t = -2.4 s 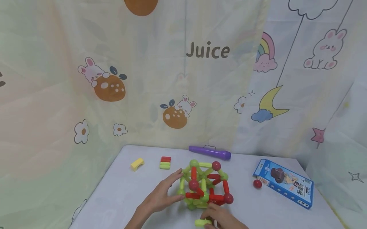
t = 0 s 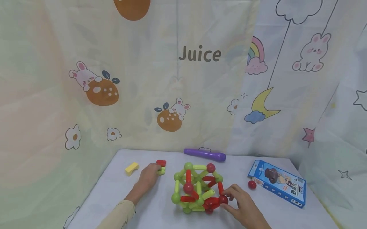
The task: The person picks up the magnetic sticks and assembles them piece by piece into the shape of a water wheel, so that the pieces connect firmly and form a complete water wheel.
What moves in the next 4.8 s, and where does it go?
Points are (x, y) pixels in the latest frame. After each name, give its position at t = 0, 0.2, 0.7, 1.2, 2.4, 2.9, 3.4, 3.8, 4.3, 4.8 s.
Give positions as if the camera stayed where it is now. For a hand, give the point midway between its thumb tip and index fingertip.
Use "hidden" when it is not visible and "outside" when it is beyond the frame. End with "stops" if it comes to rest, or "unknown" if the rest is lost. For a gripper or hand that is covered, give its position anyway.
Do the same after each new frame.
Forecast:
light green magnetic stick: (162, 172) (161, 174) (162, 186) (163, 195) hidden hidden hidden hidden hidden hidden
left hand: (159, 174) (159, 176) (160, 188) (162, 198) outside outside (182, 218) (181, 188) stops
right hand: (221, 202) (221, 203) (222, 202) (222, 202) (222, 202) (222, 202) (223, 202) (221, 218) unknown

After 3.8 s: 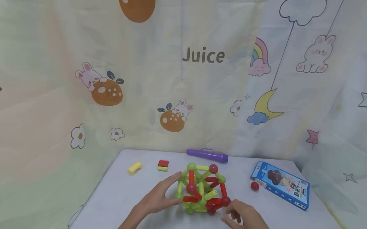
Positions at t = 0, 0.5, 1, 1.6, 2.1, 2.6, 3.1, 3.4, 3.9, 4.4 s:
dark red magnetic ball: (255, 186) (255, 186) (255, 186) (255, 186) (255, 186) (255, 186) (253, 192) (230, 192) (220, 190) (219, 189)

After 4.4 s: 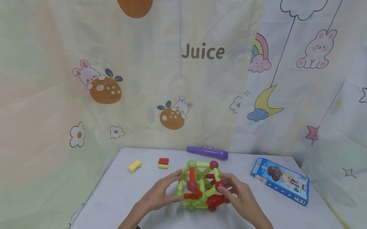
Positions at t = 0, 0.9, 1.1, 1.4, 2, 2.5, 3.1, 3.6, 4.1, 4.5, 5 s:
light green magnetic stick: (163, 167) (163, 167) (164, 166) (164, 166) (164, 186) (165, 209) (171, 190) (183, 190) stops
right hand: (219, 183) (227, 190) (227, 195) (228, 196) (227, 198) stops

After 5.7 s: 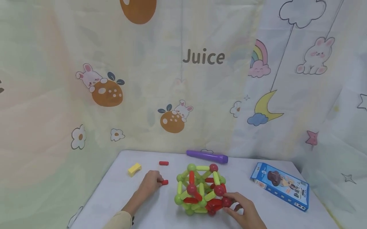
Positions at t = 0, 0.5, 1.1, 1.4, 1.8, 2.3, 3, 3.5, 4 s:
red magnetic stick: (164, 183) (169, 208) (181, 196) (205, 189) stops
red magnetic stick: (164, 163) (164, 163) (164, 163) (164, 163) (164, 163) (164, 163) (165, 163) (165, 163) (166, 181)
left hand: (164, 184) (168, 210) (180, 199) (205, 191) (208, 191) (208, 191) (189, 169) (163, 167) (163, 183)

